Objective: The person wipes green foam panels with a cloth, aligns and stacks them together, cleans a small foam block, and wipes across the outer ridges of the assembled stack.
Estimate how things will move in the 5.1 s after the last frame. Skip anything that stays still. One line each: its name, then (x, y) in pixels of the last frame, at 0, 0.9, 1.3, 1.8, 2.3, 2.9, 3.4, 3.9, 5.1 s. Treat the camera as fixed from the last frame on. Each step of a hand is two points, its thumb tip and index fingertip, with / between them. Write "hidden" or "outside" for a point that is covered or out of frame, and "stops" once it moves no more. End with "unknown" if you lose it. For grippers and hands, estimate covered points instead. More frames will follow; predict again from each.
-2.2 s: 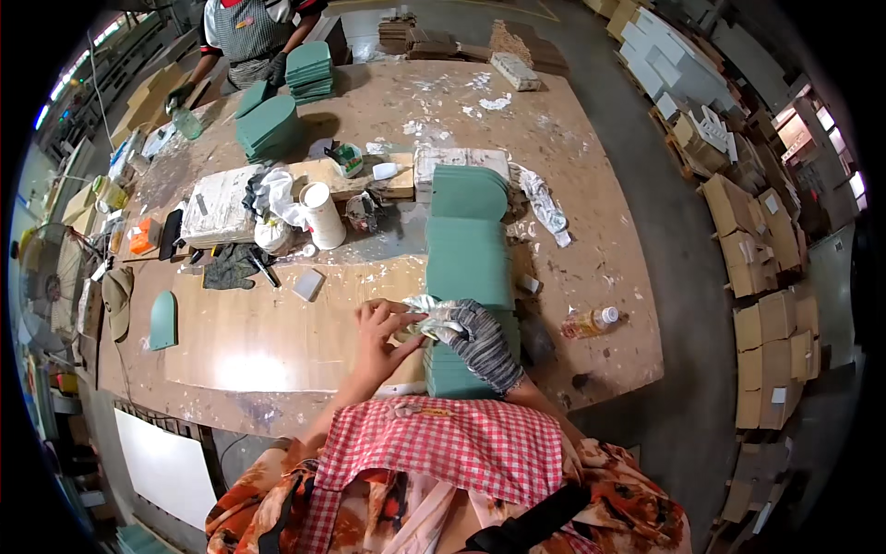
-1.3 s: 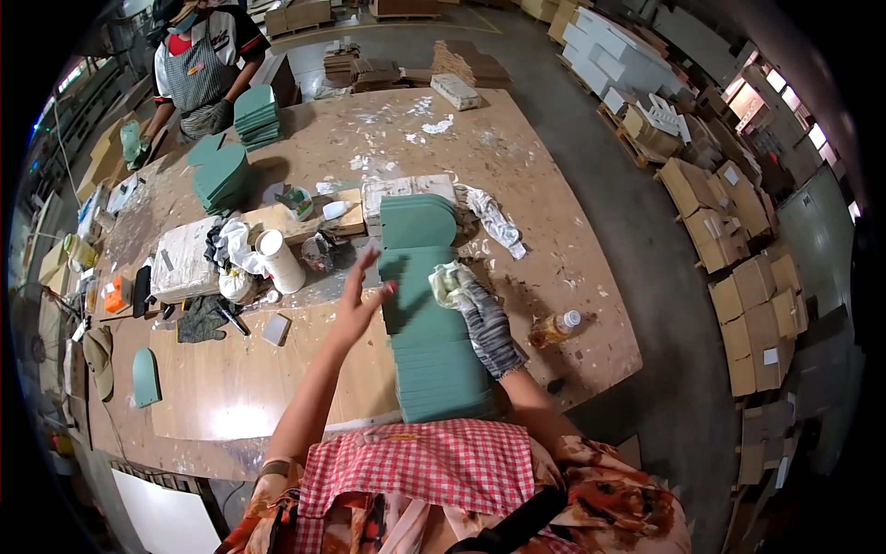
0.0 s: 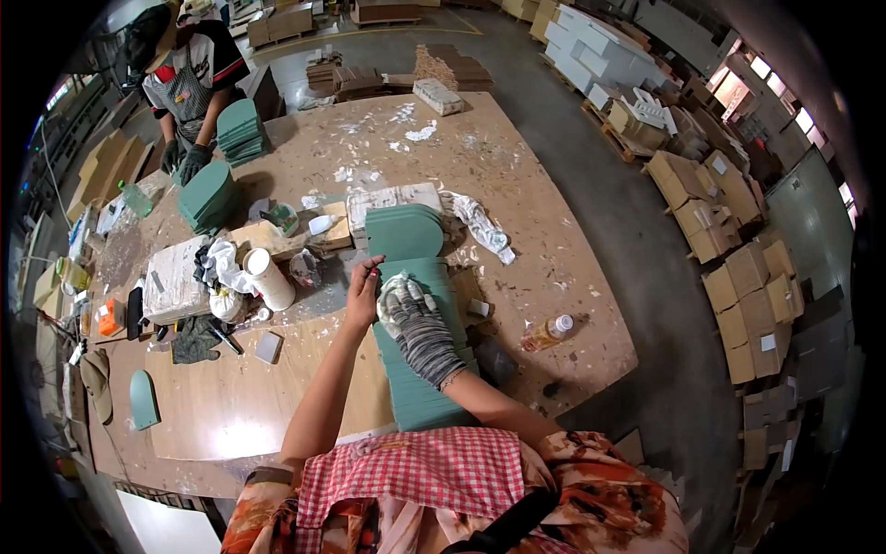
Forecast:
stained white-green wiping cloth: (393, 298) (426, 278) (393, 282) (447, 277) (389, 270) (417, 262) (411, 263) (443, 263) (443, 263)
left hand: (373, 272)/(381, 259) (374, 273)/(382, 260) (374, 271)/(381, 260) (374, 273)/(382, 260) (373, 271)/(380, 259) (373, 273)/(379, 263) (371, 274)/(377, 266) (389, 267)/(386, 258) (401, 262)/(393, 263)
right hand: (393, 323)/(390, 297) (423, 306)/(412, 280) (394, 309)/(384, 283) (447, 287)/(443, 266) (386, 293)/(382, 269) (411, 282)/(411, 255) (410, 281)/(406, 255) (435, 276)/(445, 260) (441, 263)/(441, 252)

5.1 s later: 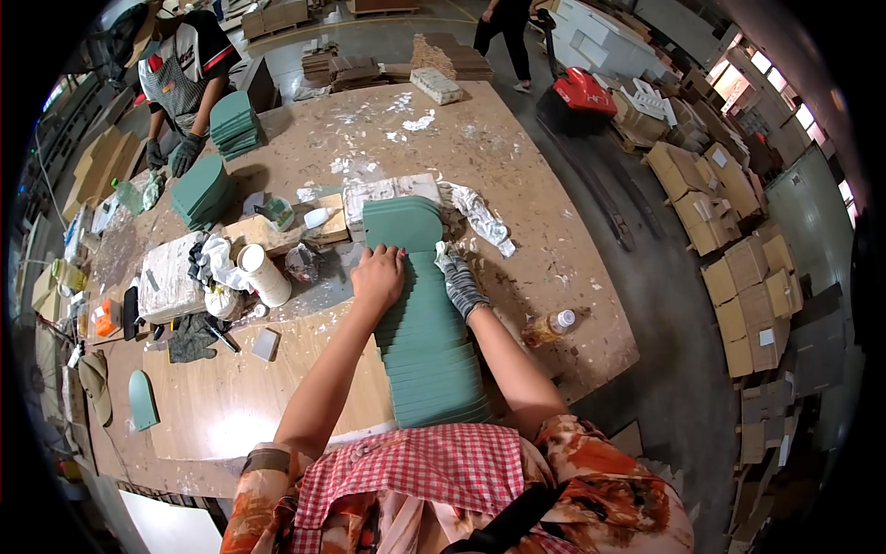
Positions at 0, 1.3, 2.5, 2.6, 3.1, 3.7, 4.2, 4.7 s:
stained white-green wiping cloth: (443, 255) (461, 279) (458, 320) (439, 319) (410, 326) (477, 311) (410, 361) (419, 362)
left hand: (400, 255)/(393, 256) (400, 254)/(392, 256) (381, 344)/(365, 319) (375, 347)/(368, 321) (378, 345)/(372, 320) (385, 359)/(361, 329) (422, 415)/(372, 351) (423, 416)/(376, 360)
right hand: (442, 255)/(441, 244) (457, 282)/(449, 278) (459, 335)/(460, 319) (443, 334)/(446, 313) (415, 338)/(422, 310) (482, 321)/(483, 316) (419, 379)/(420, 366) (430, 379)/(430, 351)

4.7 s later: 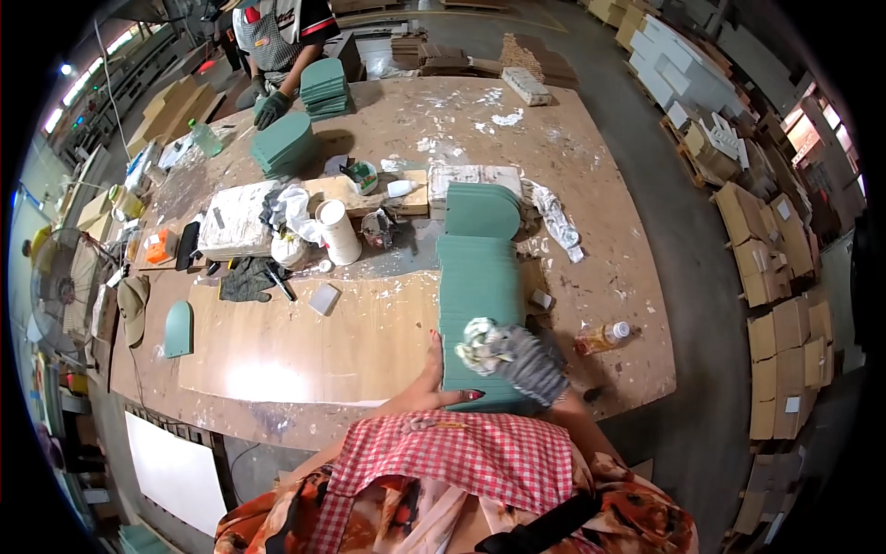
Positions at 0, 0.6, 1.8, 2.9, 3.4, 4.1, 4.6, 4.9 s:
stained white-green wiping cloth: (478, 345) (443, 342) (540, 354) (539, 350) (539, 354) (419, 372) stops
left hand: (467, 398)/(435, 335) (440, 355)/(430, 320) (437, 350)/(430, 320) (416, 342)/(437, 321) (422, 344)/(444, 326) (397, 366)/(398, 345) (401, 365)/(403, 344) (428, 239)/(432, 217)
right hand: (484, 363)/(490, 337) (450, 361)/(453, 346) (543, 366)/(544, 358) (539, 363)/(536, 356) (540, 355)/(541, 347) (433, 358)/(426, 347) (488, 278)/(495, 256) (474, 290)/(495, 257)

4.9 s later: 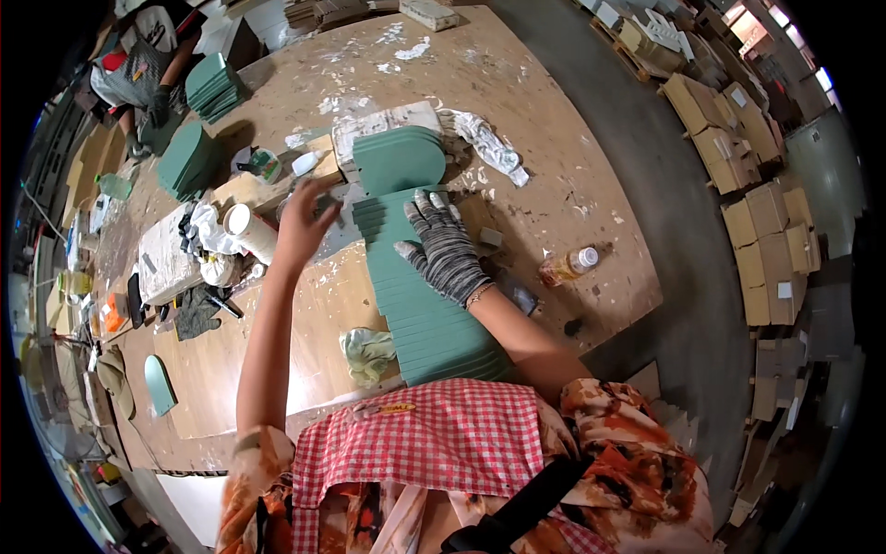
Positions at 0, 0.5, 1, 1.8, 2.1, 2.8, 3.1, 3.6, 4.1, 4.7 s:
left hand: (337, 207)/(334, 182) (366, 180)/(357, 151) (376, 156)/(370, 142) (347, 163)/(356, 175) (339, 176)/(346, 194) (357, 176)/(350, 179) (357, 169)/(351, 183) (358, 179)/(342, 196) (368, 228)/(364, 193) (364, 199)/(363, 176)
right hand: (402, 245)/(415, 203) (398, 248)/(410, 206) (397, 255)/(408, 213) (417, 180)/(420, 145) (418, 178)/(421, 149) (415, 167)/(429, 139) (417, 161)/(432, 136) (432, 162)/(451, 138) (438, 215)/(448, 200) (438, 214)/(448, 199)

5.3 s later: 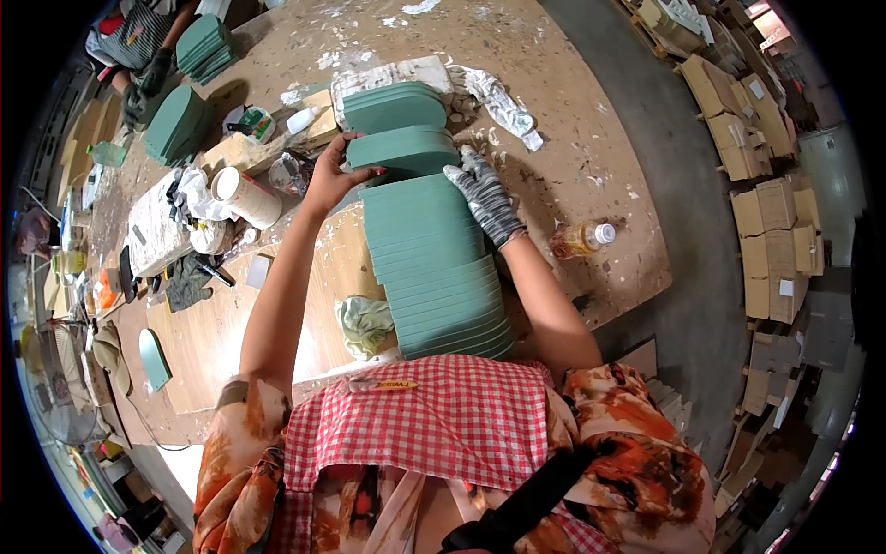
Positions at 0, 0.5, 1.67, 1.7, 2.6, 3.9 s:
bunch of green arched panels: (401, 148) (402, 152) (399, 121) (397, 122) (402, 146) (395, 140)
left hand: (376, 173)/(367, 140) (379, 178)/(371, 141) (367, 144)/(356, 113) (368, 140)/(356, 110) (361, 142)/(373, 166) (360, 173)/(351, 154)
right hand: (447, 170)/(461, 155) (452, 156)/(449, 122) (437, 136)/(458, 93) (437, 134)/(458, 92) (449, 120)/(445, 131) (444, 146)/(448, 125)

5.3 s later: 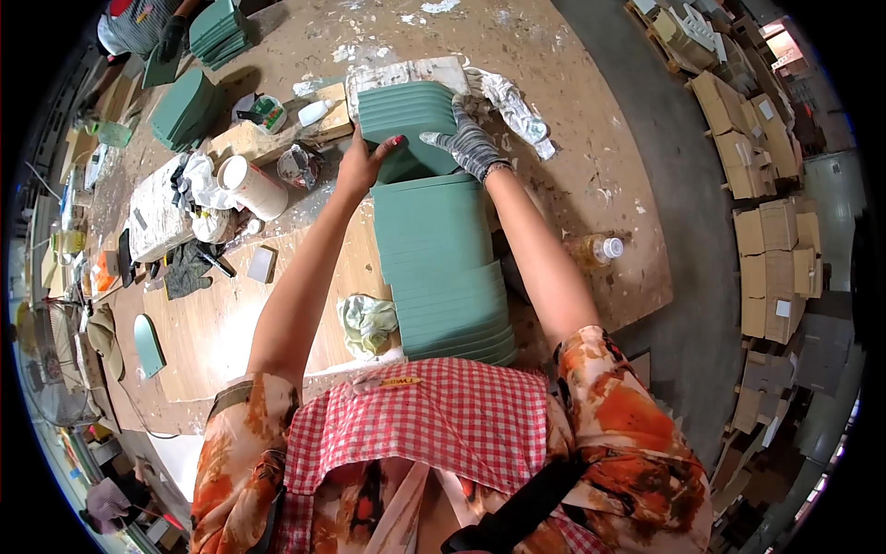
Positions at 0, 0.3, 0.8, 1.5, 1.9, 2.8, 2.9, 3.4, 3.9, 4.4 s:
bunch of green arched panels: (426, 198) (426, 198) (424, 183) (422, 183) (416, 169) (422, 180) (420, 180) (425, 197) (424, 180) (421, 172)
left hand: (395, 142)/(370, 122) (367, 161)/(350, 145) (382, 194)/(379, 156) (390, 223)/(378, 165) (349, 148)/(368, 150) (381, 163)/(397, 200) (378, 163)/(399, 198) (370, 179)/(389, 214) (369, 168)/(388, 208) (360, 187)/(381, 201)
right hand: (422, 140)/(461, 98) (465, 143)/(484, 112) (472, 185)/(473, 159) (450, 216)/(465, 153) (465, 143)/(452, 141) (476, 155)/(473, 162) (465, 179)/(471, 161) (490, 198)/(481, 178) (486, 183)/(474, 186) (462, 176)/(470, 164)

